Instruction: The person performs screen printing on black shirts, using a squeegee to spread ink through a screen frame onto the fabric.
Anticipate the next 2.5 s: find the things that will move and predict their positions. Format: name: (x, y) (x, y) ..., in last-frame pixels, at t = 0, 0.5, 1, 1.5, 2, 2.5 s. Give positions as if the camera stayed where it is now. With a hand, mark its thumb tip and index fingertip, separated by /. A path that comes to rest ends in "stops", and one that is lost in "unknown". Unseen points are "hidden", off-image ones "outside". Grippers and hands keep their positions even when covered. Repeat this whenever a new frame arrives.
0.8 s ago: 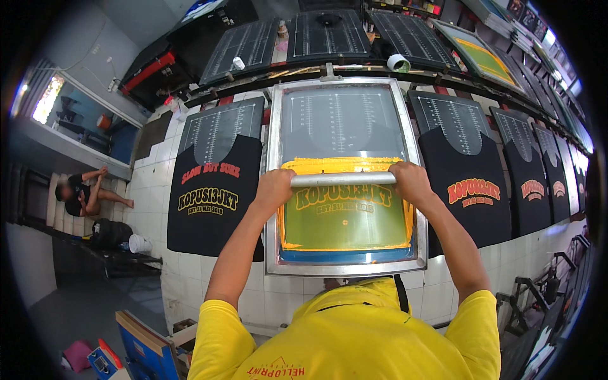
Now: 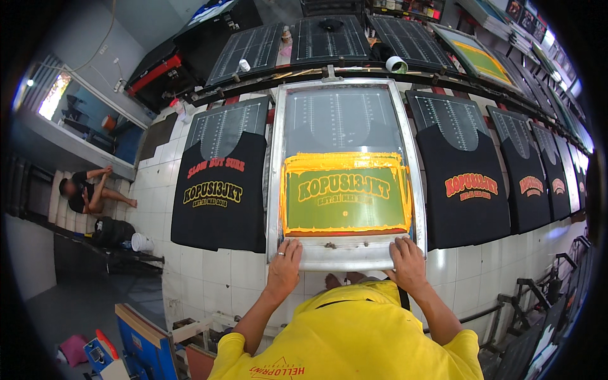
aluminium screen printing frame with green and yellow stencil: (344, 165) (344, 165) (343, 165) (343, 165) (360, 163) (450, 175)
squeegee with aluminium handle: (345, 254) (347, 253) (344, 256) (344, 257) (364, 266) (455, 261)
left hand: (294, 264)/(299, 245) (274, 242)/(268, 228) (263, 229)/(263, 230) (262, 226)/(265, 229) (270, 234)/(274, 236) (384, 239)/(381, 236)
right hand: (388, 267)/(394, 245) (420, 234)/(426, 221) (422, 220)/(420, 220) (423, 216)/(419, 217) (442, 217)/(437, 223) (507, 220)/(502, 225)

